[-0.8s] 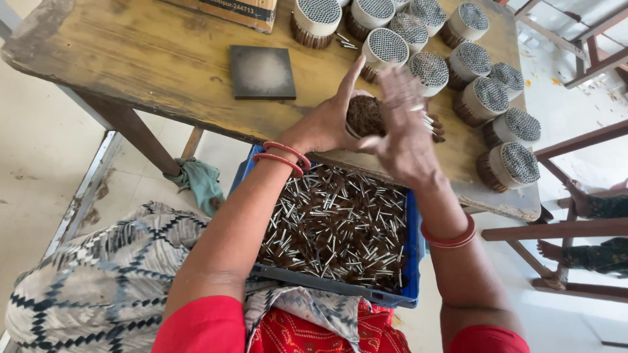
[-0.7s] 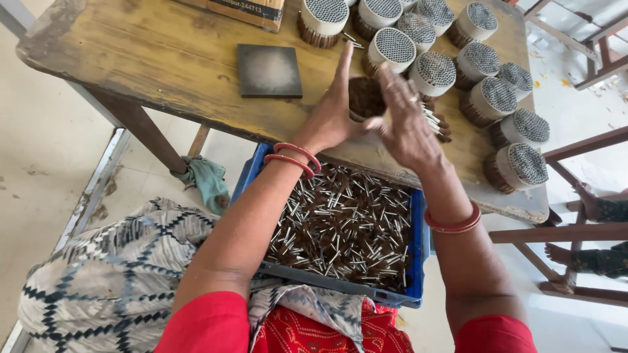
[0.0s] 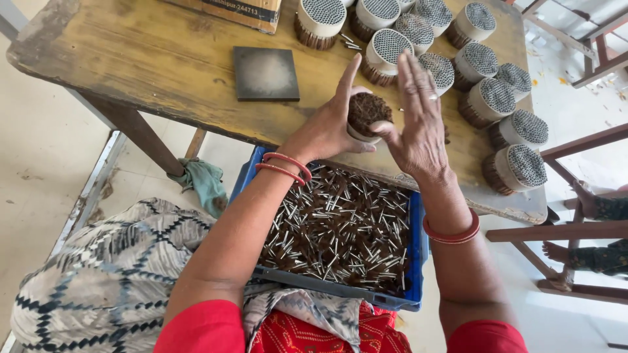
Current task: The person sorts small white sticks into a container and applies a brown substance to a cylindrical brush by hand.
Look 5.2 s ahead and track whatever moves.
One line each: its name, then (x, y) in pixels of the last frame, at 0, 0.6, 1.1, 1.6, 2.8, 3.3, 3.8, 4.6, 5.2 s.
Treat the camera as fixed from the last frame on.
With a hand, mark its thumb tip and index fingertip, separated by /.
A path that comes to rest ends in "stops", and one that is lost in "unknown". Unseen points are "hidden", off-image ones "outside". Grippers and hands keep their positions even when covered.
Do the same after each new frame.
white cylindrical holder with brown bristles facing up: (368, 117) (371, 119) (370, 120) (364, 116) (368, 114) (361, 113) (358, 107) (363, 111) (277, 49)
left hand: (374, 154)/(355, 54) (376, 156)/(357, 57) (368, 137)/(368, 90) (359, 143)/(359, 84) (345, 132)/(359, 79) (341, 138)/(356, 82) (339, 130)/(342, 83) (364, 152)/(362, 84) (290, 85)/(264, 25)
right hand: (376, 127)/(407, 57) (375, 128)/(400, 60) (379, 142)/(383, 91) (363, 149)/(378, 79) (365, 143)/(375, 87) (357, 146)/(370, 81) (376, 124)/(377, 91) (369, 138)/(373, 96) (372, 132)/(369, 105)

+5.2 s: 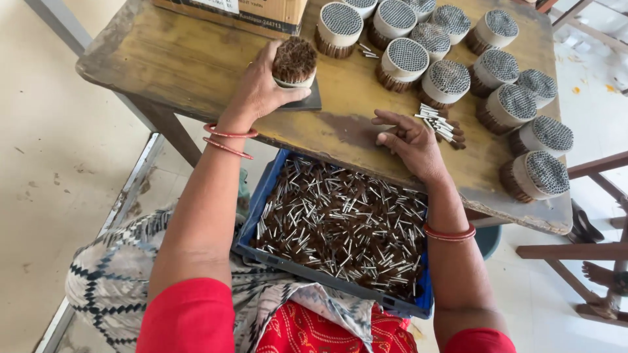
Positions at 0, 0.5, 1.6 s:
white cylindrical holder with brown bristles facing up: (294, 64) (318, 97) (307, 87)
left hand: (306, 95)/(284, 43) (329, 125)/(295, 50) (329, 121)/(306, 73)
right hand: (380, 137)/(378, 111) (301, 194)/(320, 153) (330, 170)/(350, 148)

